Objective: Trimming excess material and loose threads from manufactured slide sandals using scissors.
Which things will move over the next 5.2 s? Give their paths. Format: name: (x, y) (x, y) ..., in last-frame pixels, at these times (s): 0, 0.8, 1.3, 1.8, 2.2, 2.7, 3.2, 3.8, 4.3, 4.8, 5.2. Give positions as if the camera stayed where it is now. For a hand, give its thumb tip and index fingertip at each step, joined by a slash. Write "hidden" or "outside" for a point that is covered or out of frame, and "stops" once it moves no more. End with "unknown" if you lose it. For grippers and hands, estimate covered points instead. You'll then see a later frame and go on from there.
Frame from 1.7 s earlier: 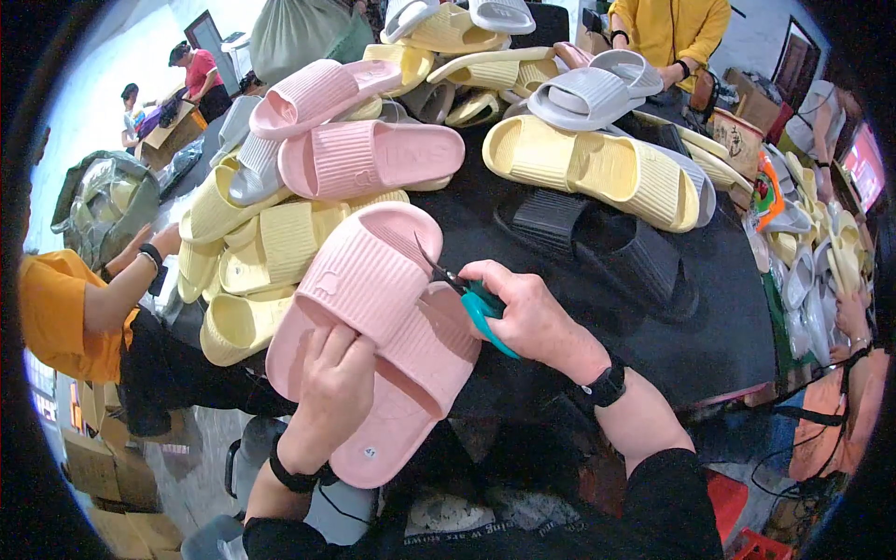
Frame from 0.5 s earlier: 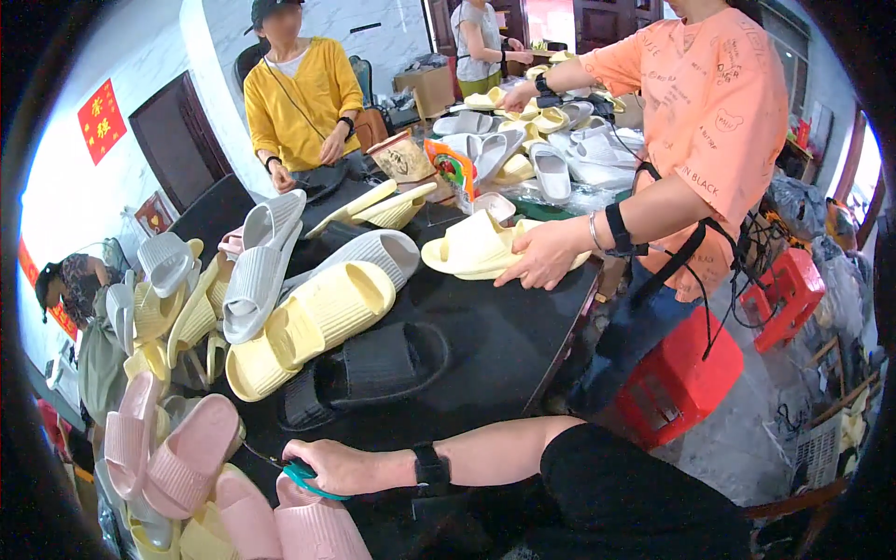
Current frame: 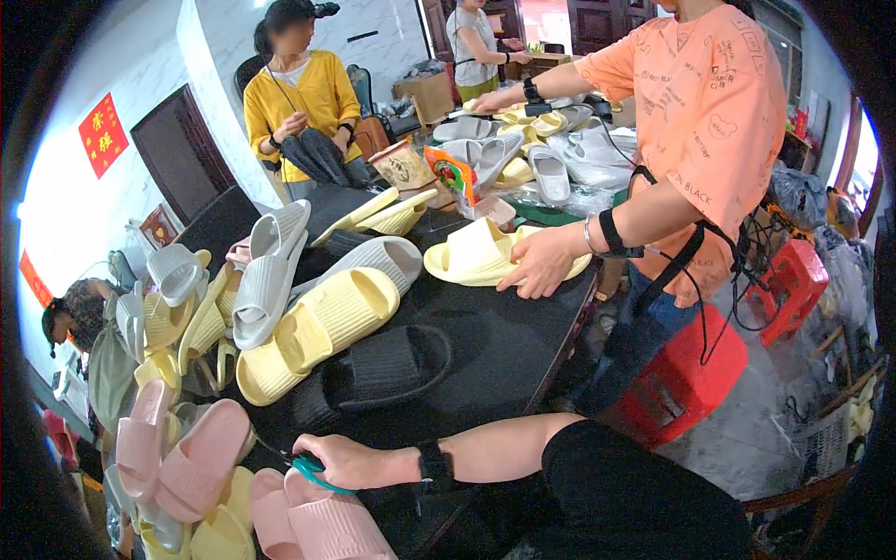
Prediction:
teal-handled scissors: (304, 466) (300, 461) (302, 472) (305, 470) (303, 475) (306, 471) (305, 475) (304, 465) (308, 438) (319, 441) (302, 425)
pink slide sandal: (272, 524) (281, 544) (280, 542) (279, 535) (279, 535) (279, 533) (282, 539) outside outside outside outside
pink slide sandal: (335, 532) (341, 538) (342, 544) (345, 542) (343, 545) (347, 542) (350, 545) (354, 545) (359, 532) (374, 528) (316, 524)
right hand: (305, 472)/(300, 455) (303, 471)/(290, 448) (303, 489)/(290, 460) (309, 487)/(294, 461) (309, 489)/(293, 462) (309, 486)/(296, 458) (310, 489)/(295, 462) (307, 486)/(294, 461) (306, 461)/(297, 445) (315, 465)/(308, 450) (293, 448)/(291, 424)

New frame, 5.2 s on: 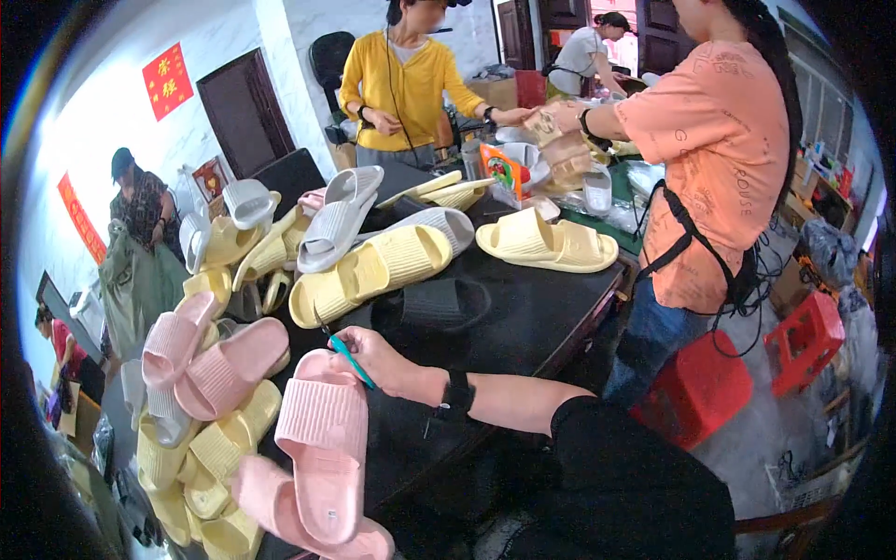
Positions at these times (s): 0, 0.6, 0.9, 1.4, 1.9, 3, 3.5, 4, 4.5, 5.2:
teal-handled scissors: (340, 347) (366, 393) (382, 433) (397, 438) (415, 384) (436, 383) (434, 395) (434, 396) (437, 398) (432, 403)
pink slide sandal: (287, 510) (245, 548) (233, 558) (231, 510) (230, 433) (207, 333) (238, 261) (255, 244) (263, 218) (343, 224)
pink slide sandal: (325, 441) (319, 477) (313, 507) (311, 482) (319, 405) (310, 325) (340, 273) (346, 260) (345, 237) (397, 203)
left hand: outside/(330, 539) (346, 539)/(299, 535) (341, 538)/(307, 534) (355, 504)/(306, 490) (334, 464)/(301, 436) (259, 363)/(268, 350) (286, 294)/(294, 290) (301, 275)/(303, 275) (307, 244)/(309, 246) (352, 217)/(367, 242)
right hand: (327, 364)/(329, 346) (352, 405)/(355, 388) (369, 449)/(368, 434) (375, 450)/(375, 443) (394, 393)/(397, 391) (428, 392)/(416, 380) (429, 410)/(417, 392) (430, 415)/(418, 391) (434, 416)/(420, 392) (426, 420)/(414, 397)

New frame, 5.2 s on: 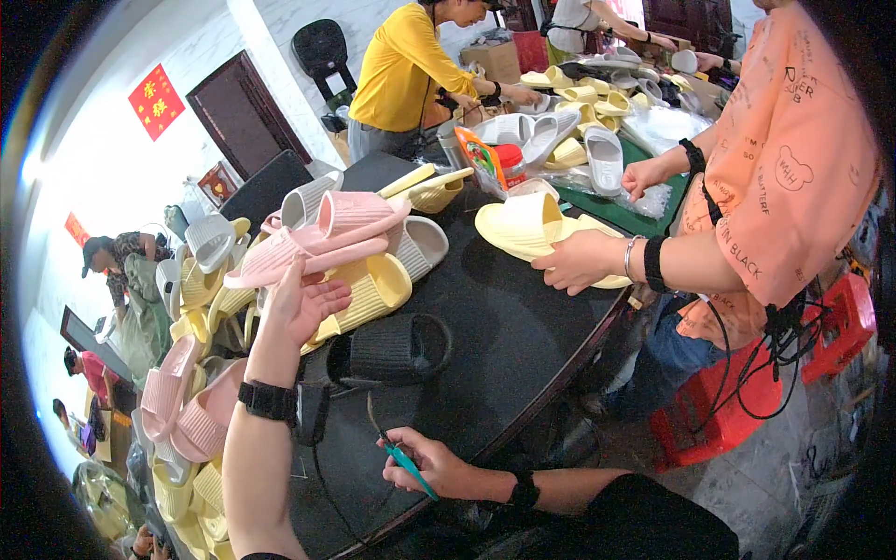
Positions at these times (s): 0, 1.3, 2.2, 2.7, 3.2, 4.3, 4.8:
teal-handled scissors: (396, 452) (396, 449) (368, 432) (270, 441) (298, 432) (283, 412) (285, 422)
pink slide sandal: (291, 259) (285, 286) stops
black slide sandal: hidden hidden (146, 400) (146, 400) (146, 400) (191, 379) (228, 432)
black slide sandal: hidden hidden (144, 375) (144, 375) (144, 375) (208, 348) (265, 379)
left hand: (296, 252)/(322, 272) (274, 351)/(306, 363) (208, 541)/(218, 533) (209, 518)/(217, 512) (157, 453)/(132, 439) (217, 403)/(188, 382) (271, 474)/(243, 449)
right hand: (387, 473)/(379, 443) (389, 469)/(382, 440) (355, 454)/(353, 423) (266, 460)/(261, 437) (291, 446)/(290, 433) (277, 432)/(271, 409) (278, 438)/(271, 415)

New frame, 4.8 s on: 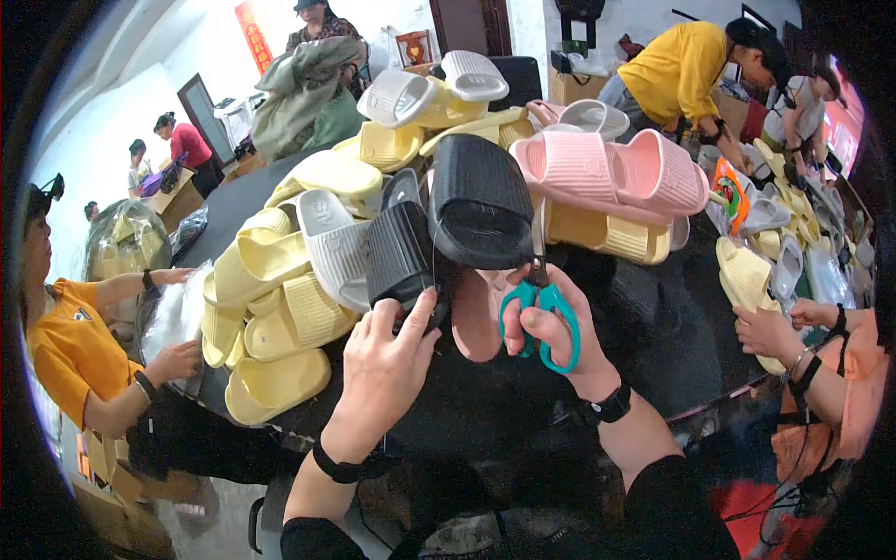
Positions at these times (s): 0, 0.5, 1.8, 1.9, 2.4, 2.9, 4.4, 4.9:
teal-handled scissors: (539, 297) (483, 340) (471, 371) (471, 372) (539, 313) (589, 241) (530, 270) (461, 341)
black slide sandal: (403, 260) (404, 269) (404, 269) (404, 269) (404, 269) (404, 269) (403, 332) (398, 391)
black slide sandal: (479, 200) (479, 200) (479, 200) (479, 200) (479, 200) (479, 200) (537, 287) (497, 300)
left hand: (430, 334)/(429, 291) (401, 308)/(399, 302) (326, 367)/(329, 365) (288, 392)/(291, 377) (268, 465)/(271, 456) (362, 285)/(357, 245) (413, 311)/(447, 245) (421, 378)/(426, 347)
right hand: (525, 309)/(512, 278) (479, 374)/(463, 323) (459, 392)/(446, 361) (461, 396)/(446, 361) (526, 338)/(508, 302) (573, 245)/(597, 219) (517, 275)/(533, 236) (469, 352)/(465, 307)

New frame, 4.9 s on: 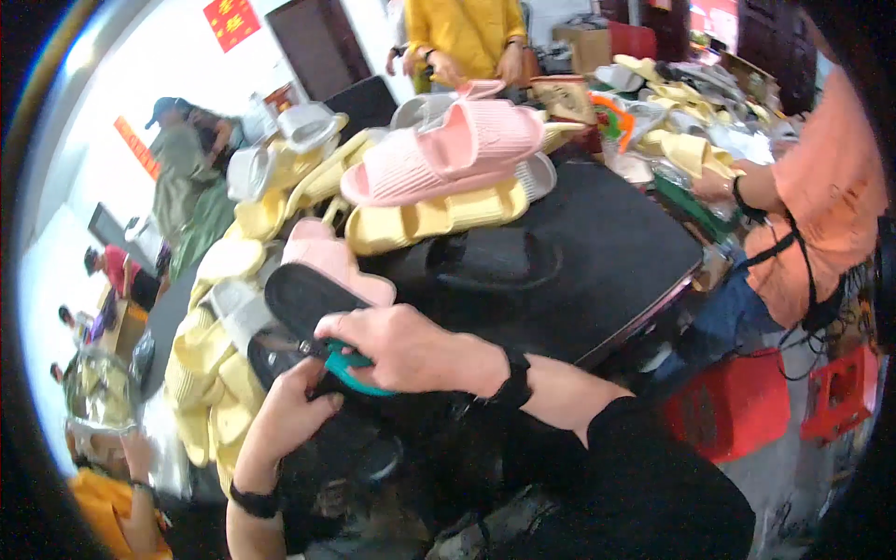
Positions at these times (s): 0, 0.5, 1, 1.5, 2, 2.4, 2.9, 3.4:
teal-handled scissors: (336, 358) (398, 373) (388, 397) (381, 385) (365, 370) (396, 334) (473, 283) (477, 272)
black slide sandal: (329, 420) (287, 390) (318, 406) (358, 455) (369, 459) (341, 483) (317, 416) (330, 422)
black slide sandal: (329, 315) (208, 371) (234, 401) (276, 406) (291, 416) (302, 422) (364, 359) (397, 371)
left hand: (337, 402)/(333, 375) (249, 414)/(221, 390) (301, 436)/(260, 423) (341, 461)/(305, 439) (360, 466)/(332, 447) (355, 473)/(342, 454) (330, 467)/(327, 436) (333, 472)/(318, 454)
right hand: (349, 365)/(325, 329) (398, 406)/(372, 349) (396, 411)/(384, 377) (383, 399)/(369, 363) (356, 388)/(354, 347) (380, 359)/(384, 311) (456, 310)/(458, 264) (472, 300)/(459, 262)

